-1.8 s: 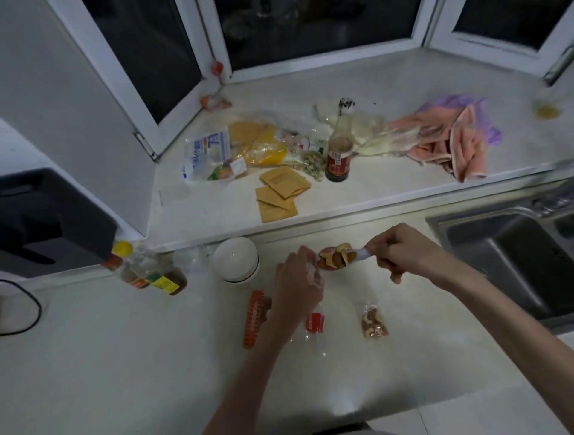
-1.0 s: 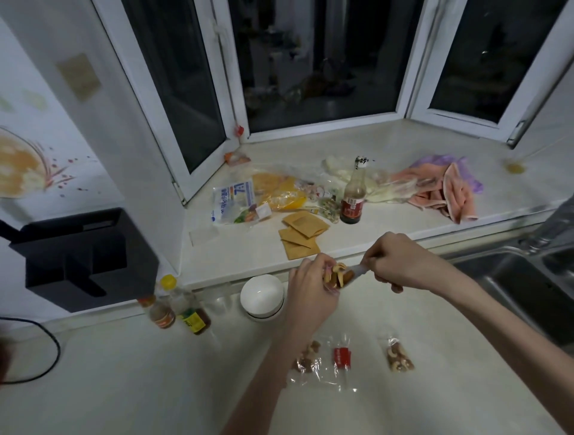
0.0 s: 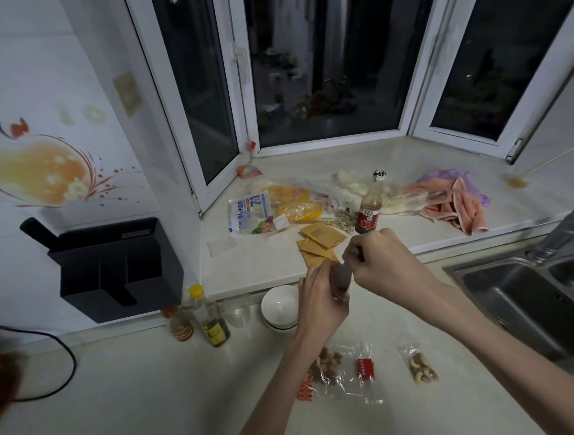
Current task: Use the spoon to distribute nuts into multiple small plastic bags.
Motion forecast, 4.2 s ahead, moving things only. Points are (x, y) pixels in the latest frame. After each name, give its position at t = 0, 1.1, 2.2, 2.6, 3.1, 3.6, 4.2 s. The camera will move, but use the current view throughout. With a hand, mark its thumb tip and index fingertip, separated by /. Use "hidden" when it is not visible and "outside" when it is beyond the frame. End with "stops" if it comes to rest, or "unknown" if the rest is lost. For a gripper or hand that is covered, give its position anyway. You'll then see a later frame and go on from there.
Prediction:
white ceramic spoon with red pattern: (343, 274) (372, 255) (423, 309) (443, 325) (493, 344) (468, 331) (404, 327)
small clear zip bag: (340, 289) (307, 301) (334, 357) (373, 381) (430, 377) (423, 370) (423, 370)
left hand: (339, 292)/(339, 273) (321, 289)/(313, 258) (347, 335)/(336, 337) (385, 370)/(382, 366) (441, 372)/(436, 371) (415, 356)/(411, 349) (315, 337)/(318, 327)
right hand: (351, 254)/(359, 265) (390, 229)/(386, 245) (434, 289)/(430, 302) (455, 308)/(452, 320) (507, 330)/(500, 337) (480, 315)/(475, 323) (421, 312)/(415, 320)

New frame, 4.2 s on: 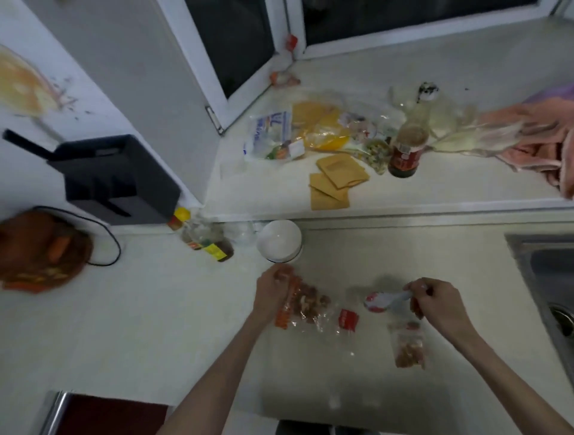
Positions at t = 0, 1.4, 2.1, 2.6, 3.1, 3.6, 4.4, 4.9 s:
white ceramic spoon with red pattern: (388, 299) (332, 235) (332, 235) (328, 221) (332, 205) (347, 214) (355, 225) (330, 227)
small clear zip bag: hidden hidden (234, 162) (257, 149) (281, 188) (327, 241) (315, 251) (297, 255)
left hand: (287, 281)/(293, 273) (260, 154)/(249, 140) (245, 162)/(250, 146) (261, 161)/(259, 153) (265, 191)/(280, 185) (318, 241)/(320, 230) (314, 251)/(310, 232) (304, 252)/(302, 249)
right hand: (419, 288)/(405, 295) (350, 240)/(342, 239) (350, 240)/(341, 239) (346, 239)/(333, 232) (337, 244)/(323, 228) (353, 241)/(342, 244) (330, 252)/(349, 264) (306, 247)/(308, 265)

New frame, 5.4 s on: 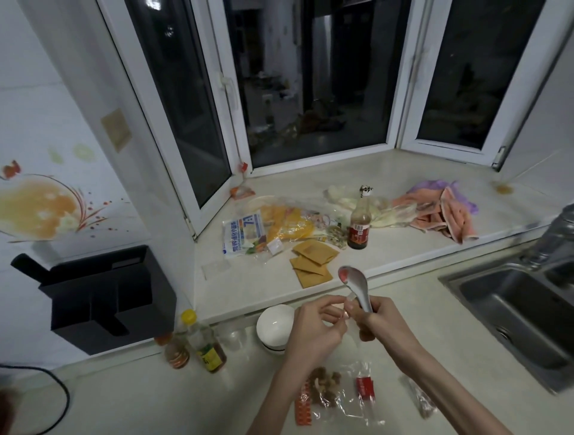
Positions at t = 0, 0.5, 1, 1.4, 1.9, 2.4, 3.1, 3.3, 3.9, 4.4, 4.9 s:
white ceramic spoon with red pattern: (357, 285) (324, 302) (314, 307) (329, 309) (328, 304) (326, 313) (336, 313) (340, 316) (348, 327) (359, 350) (372, 370)
small clear zip bag: (345, 318) (324, 322) (318, 337) (330, 336) (329, 328) (326, 331) (341, 344) (334, 337) (344, 351) (362, 384) (374, 399)
left hand: (347, 316)/(354, 303) (321, 321)/(331, 323) (315, 337)/(325, 336) (331, 329)/(338, 335) (335, 324)/(335, 329) (324, 331)/(316, 346) (342, 340)/(345, 349) (323, 330)/(323, 341) (342, 350)/(354, 331) (385, 395)/(369, 365) (384, 408)/(373, 393)
right hand: (343, 301)/(351, 320) (325, 312)/(333, 329) (319, 318)/(325, 338) (331, 318)/(334, 339) (331, 317)/(333, 330) (330, 320)/(344, 340) (343, 327)/(350, 343) (348, 327)/(368, 339) (355, 336)/(369, 355) (363, 362)/(375, 383) (383, 387)/(395, 404)

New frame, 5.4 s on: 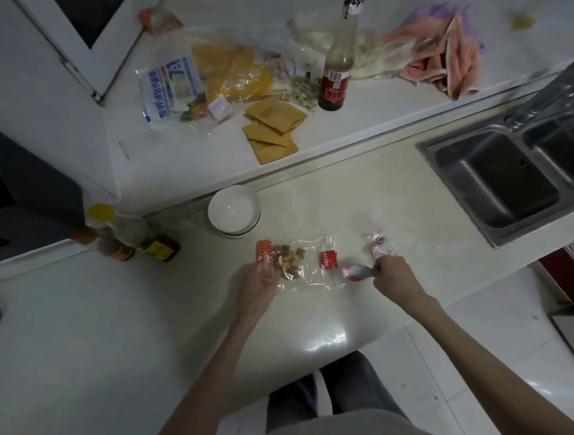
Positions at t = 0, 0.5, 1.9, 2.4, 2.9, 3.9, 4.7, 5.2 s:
white ceramic spoon with red pattern: (361, 272) (341, 253) (313, 261) (299, 259) (304, 259) (350, 256) (374, 239) (371, 220)
large clear nut bag with orange edge and red label: (299, 263) (303, 255) (293, 259) (287, 256) (295, 256) (315, 254) (330, 251) (330, 251)
small clear zip bag: (267, 274) (262, 262) (265, 269) (268, 270) (263, 267) (265, 259) (290, 253) (328, 238)
left hand: (279, 271)/(275, 276) (274, 262)/(273, 263) (276, 271)/(275, 268) (278, 271)/(277, 262) (277, 268)/(273, 260) (278, 267)/(277, 261) (295, 248)/(300, 243) (335, 238)/(326, 231)
right hand: (382, 278)/(378, 284) (363, 258)/(356, 256) (321, 259)/(323, 266) (312, 264)/(310, 269) (317, 258)/(310, 258) (369, 264)/(357, 261) (403, 249)/(391, 254) (400, 215)/(379, 222)

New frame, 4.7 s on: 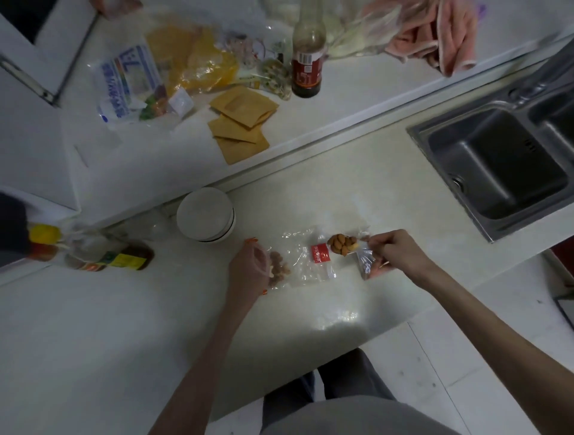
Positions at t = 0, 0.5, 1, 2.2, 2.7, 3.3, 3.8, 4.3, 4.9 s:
white ceramic spoon with red pattern: (352, 244) (333, 236) (333, 240) (359, 250) (329, 244) (298, 255) (286, 260) (283, 266) (284, 270)
large clear nut bag with orange edge and red label: (293, 260) (293, 260) (293, 260) (293, 260) (293, 260) (279, 254) (274, 257) (270, 265) (272, 270)
small clear zip bag: (260, 263) (293, 251) (308, 245) (271, 254) (247, 272) (253, 272) (252, 273) (256, 277) (256, 285)
left hand: (266, 257)/(270, 252) (301, 250)/(290, 244) (323, 254)/(307, 240) (282, 255)/(276, 251) (252, 275)/(253, 271) (259, 268)/(259, 266) (260, 268)/(262, 269) (264, 273)/(264, 270) (264, 277)/(266, 275)
right hand: (383, 255)/(370, 260) (366, 229)/(342, 239) (362, 224)/(342, 240) (377, 258)/(370, 259) (351, 241)/(342, 243) (323, 258)/(314, 260) (308, 264)/(299, 262) (300, 270)/(295, 278) (294, 271)/(290, 279)

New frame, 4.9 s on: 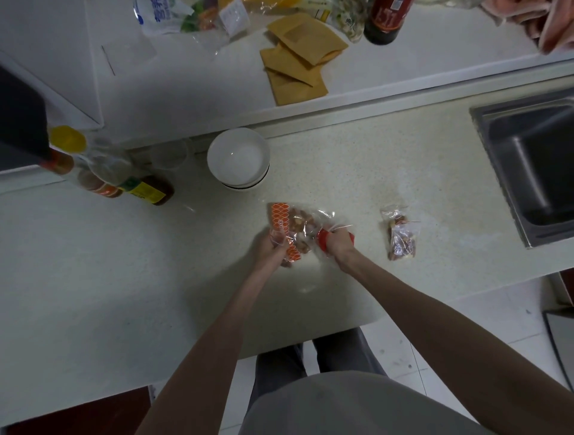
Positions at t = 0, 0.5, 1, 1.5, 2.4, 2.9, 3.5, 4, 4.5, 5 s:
white ceramic spoon with red pattern: (311, 235) (314, 226) (346, 234) (382, 236) (372, 212) (318, 229) (213, 244) (495, 164) outside outside
small clear zip bag: (280, 244) (267, 238) (267, 238) (266, 239) (321, 214) (300, 224) (240, 241) (292, 280) (376, 244) (433, 247)
left hand: (290, 238)/(292, 236) (279, 234)/(276, 233) (279, 236)/(276, 232) (280, 240)/(278, 233) (324, 223)/(324, 206) (318, 224)/(296, 216) (266, 229)/(237, 214) (341, 234)/(318, 231) (402, 223)/(408, 223) (444, 239)/(446, 247)
right hand: (321, 238)/(315, 245) (324, 231)/(320, 230) (364, 246)/(348, 236) (407, 255)/(390, 243) (414, 205)/(385, 219) (344, 217)/(351, 235) (211, 186)/(240, 214) outside/(568, 137) outside outside

